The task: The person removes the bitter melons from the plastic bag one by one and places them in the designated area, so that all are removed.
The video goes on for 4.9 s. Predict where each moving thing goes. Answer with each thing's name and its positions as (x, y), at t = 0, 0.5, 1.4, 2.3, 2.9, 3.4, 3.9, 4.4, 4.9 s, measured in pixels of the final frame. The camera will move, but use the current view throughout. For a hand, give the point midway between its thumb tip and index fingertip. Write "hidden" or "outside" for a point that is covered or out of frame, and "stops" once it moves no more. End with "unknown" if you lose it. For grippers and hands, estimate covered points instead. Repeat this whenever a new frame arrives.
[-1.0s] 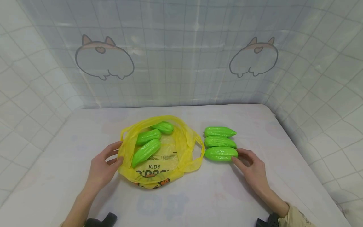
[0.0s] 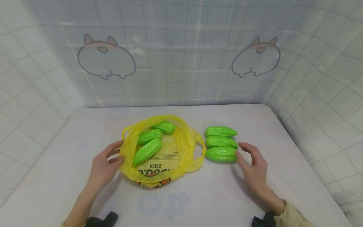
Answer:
green bitter melon: (148, 152) (148, 152) (148, 152) (148, 152) (147, 153) (147, 154) (146, 153) (151, 148) (158, 147)
right hand: (234, 150) (217, 151) (176, 154) (156, 146) (152, 145) (151, 147) (151, 147) (156, 144) (165, 143)

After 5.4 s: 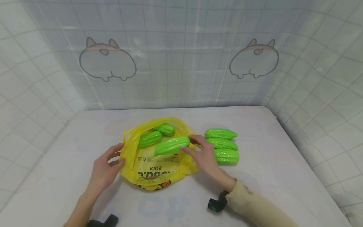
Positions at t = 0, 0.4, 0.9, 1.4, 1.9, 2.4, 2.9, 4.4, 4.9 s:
green bitter melon: (172, 146) (183, 144) (199, 140) (217, 136) (232, 134) (245, 133) (255, 134) (253, 138) (253, 137)
right hand: (179, 144) (189, 143) (207, 140) (225, 138) (240, 136) (254, 135) (265, 136) (264, 140) (263, 140)

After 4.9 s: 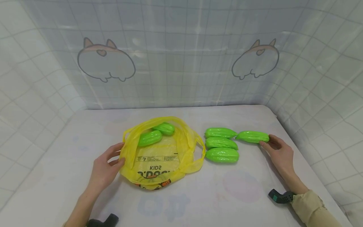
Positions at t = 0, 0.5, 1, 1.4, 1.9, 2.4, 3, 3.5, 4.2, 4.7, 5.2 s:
right hand: (263, 139) (265, 138) (267, 137) (252, 137) (219, 140) (192, 142) (172, 139) (168, 132) (166, 130) stops

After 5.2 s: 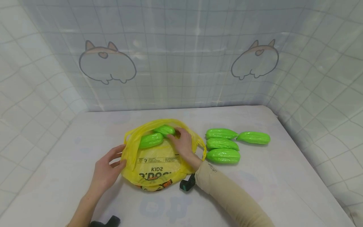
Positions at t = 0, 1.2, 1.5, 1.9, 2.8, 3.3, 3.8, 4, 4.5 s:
green bitter melon: (165, 130) (167, 131) (168, 131) (171, 130) (178, 130) (184, 132) (190, 134) (193, 136) (205, 137)
right hand: (165, 132) (171, 132) (172, 132) (176, 131) (183, 132) (189, 134) (197, 136) (201, 137) (214, 139)

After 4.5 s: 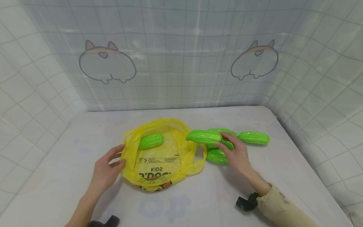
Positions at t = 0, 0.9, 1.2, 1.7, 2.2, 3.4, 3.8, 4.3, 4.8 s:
green bitter melon: (204, 137) (222, 140) (227, 141) (239, 142) (251, 144) (255, 149) stops
right hand: (214, 139) (235, 142) (239, 142) (252, 143) (264, 145) (268, 149) (267, 149) (266, 148) (272, 143)

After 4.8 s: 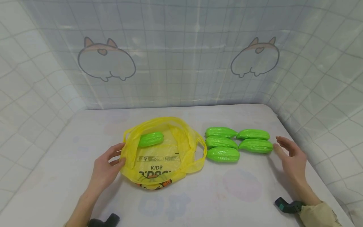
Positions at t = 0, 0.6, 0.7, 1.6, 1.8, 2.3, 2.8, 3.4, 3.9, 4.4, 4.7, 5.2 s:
right hand: (273, 141) (251, 131) (247, 131) (195, 130) (185, 133) (168, 137) (159, 140) (156, 138) (155, 139) (155, 140) (156, 139) (160, 138)

